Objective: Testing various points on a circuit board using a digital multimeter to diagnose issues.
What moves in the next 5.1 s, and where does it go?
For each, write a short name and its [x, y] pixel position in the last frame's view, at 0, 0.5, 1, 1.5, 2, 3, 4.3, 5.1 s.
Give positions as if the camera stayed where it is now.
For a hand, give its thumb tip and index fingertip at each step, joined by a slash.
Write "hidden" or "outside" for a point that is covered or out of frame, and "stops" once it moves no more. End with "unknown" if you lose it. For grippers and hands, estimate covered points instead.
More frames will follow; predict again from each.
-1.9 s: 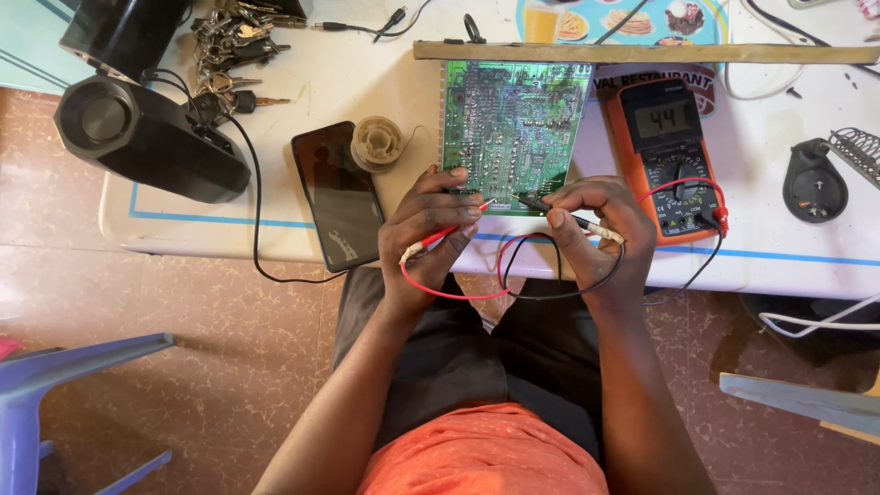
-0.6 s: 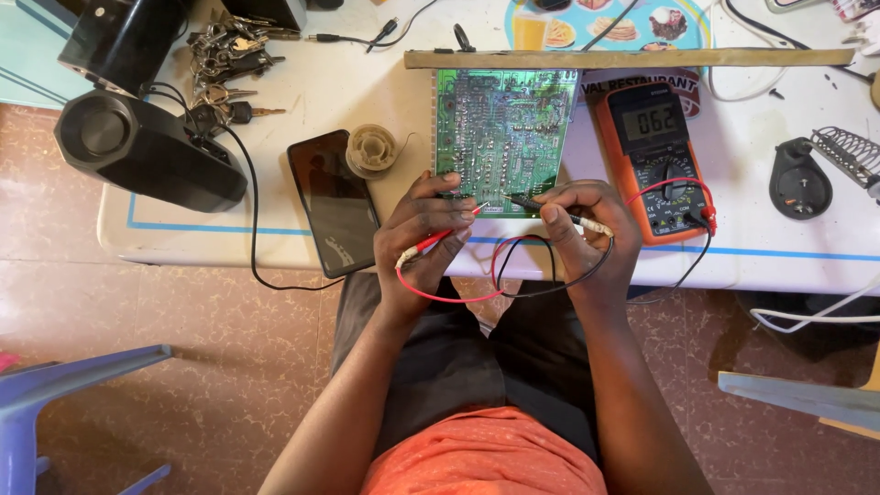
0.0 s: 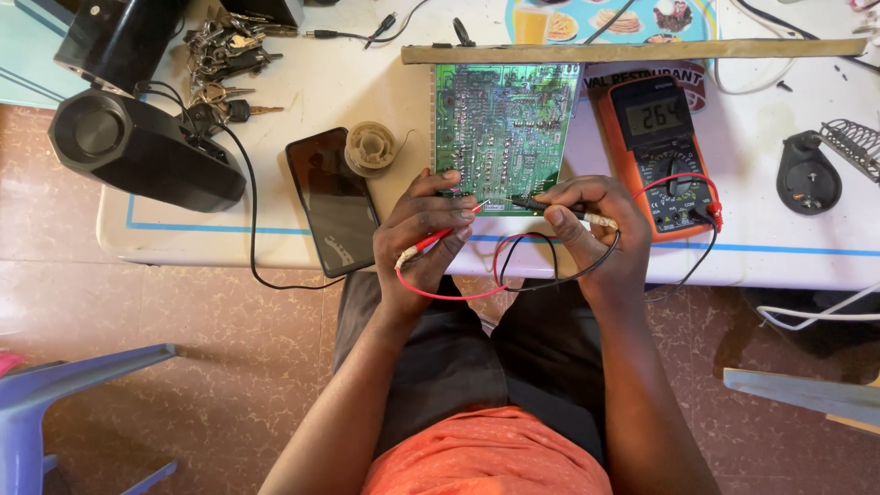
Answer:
red multimeter probe: [435, 238] [434, 238] [430, 236] [443, 238] [444, 237] [439, 242] [439, 235] [489, 263]
black multimeter probe: [561, 212] [562, 212] [564, 218] [558, 213] [558, 208] [557, 211] [586, 202] [627, 219]
left hand: [475, 228]/[473, 220] [473, 228]/[472, 219] [471, 229]/[469, 218] [482, 226]/[481, 217] [483, 226]/[483, 219] [481, 231]/[479, 222] [479, 228]/[477, 220] [515, 260]/[519, 240]
right hand: [549, 205]/[562, 203] [548, 209]/[560, 204] [549, 214]/[564, 209] [546, 206]/[558, 201] [547, 203]/[557, 201] [550, 206]/[556, 202] [575, 193]/[580, 186] [624, 194]/[599, 193]

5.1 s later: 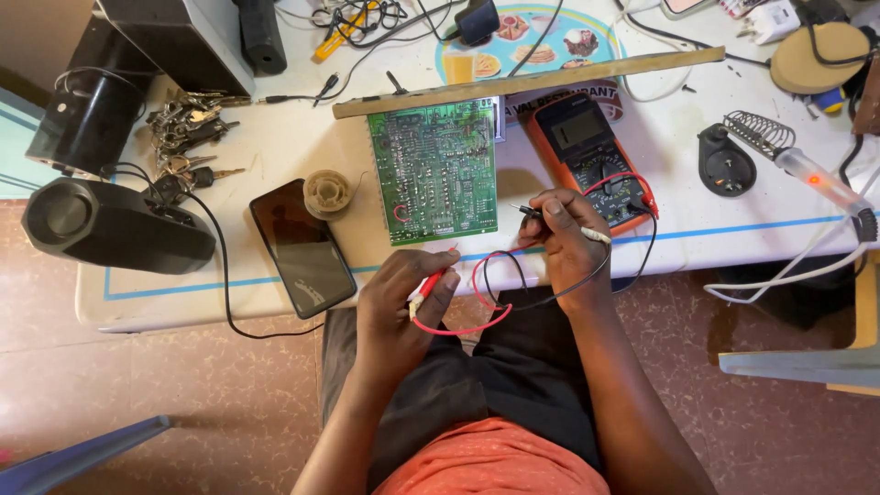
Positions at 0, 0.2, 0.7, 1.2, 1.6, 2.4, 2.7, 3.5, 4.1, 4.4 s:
red multimeter probe: [432, 282] [432, 284] [429, 269] [409, 227] [412, 217] stops
black multimeter probe: [561, 224] [570, 222] [558, 222] [520, 204] [487, 211] [483, 202] stops
left hand: [455, 275]/[456, 257] [447, 285]/[456, 260] [446, 262]/[453, 237] [427, 212]/[435, 195] stops
right hand: [553, 202]/[533, 204] [562, 201]/[534, 198] [544, 209]/[530, 191] [492, 198]/[509, 189] [462, 196]/[474, 190] stops

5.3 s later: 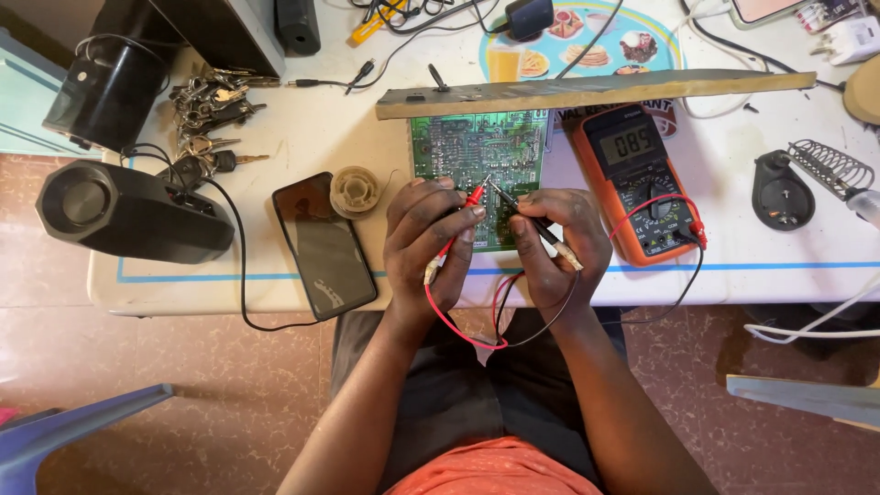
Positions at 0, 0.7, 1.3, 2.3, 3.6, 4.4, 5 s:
red multimeter probe: [452, 237] [451, 239] [448, 241] [429, 246] stops
left hand: [469, 226]/[483, 212] [467, 229]/[481, 218] [464, 228]/[479, 218] [445, 235]/[457, 225] stops

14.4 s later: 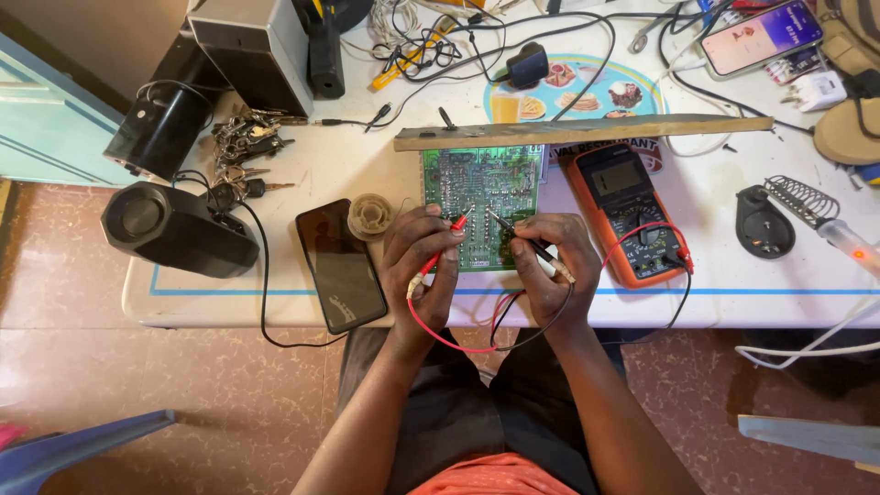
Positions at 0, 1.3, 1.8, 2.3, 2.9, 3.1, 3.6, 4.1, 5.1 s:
red multimeter probe: [437, 254] [435, 249] [435, 243] [435, 240] [437, 242] [435, 241] [436, 240] [434, 244] [441, 306]
black multimeter probe: [533, 247] [584, 203] [580, 199] [581, 199] [581, 202] [580, 201] [578, 199] [591, 191] [582, 204]
left hand: [452, 244]/[462, 235] [451, 235]/[462, 227] [450, 234]/[461, 225] [448, 233]/[459, 224] [449, 232]/[460, 224] [448, 232]/[459, 223] [450, 231]/[461, 223] [448, 233]/[460, 223] [459, 290]/[477, 280]
right hand: [514, 238]/[522, 232] [562, 190]/[565, 191] [567, 189]/[568, 192] [571, 192]/[571, 193] [570, 194]/[572, 194] [572, 193]/[572, 193] [567, 194]/[570, 195] [586, 185]/[576, 181] [571, 190]/[573, 180]

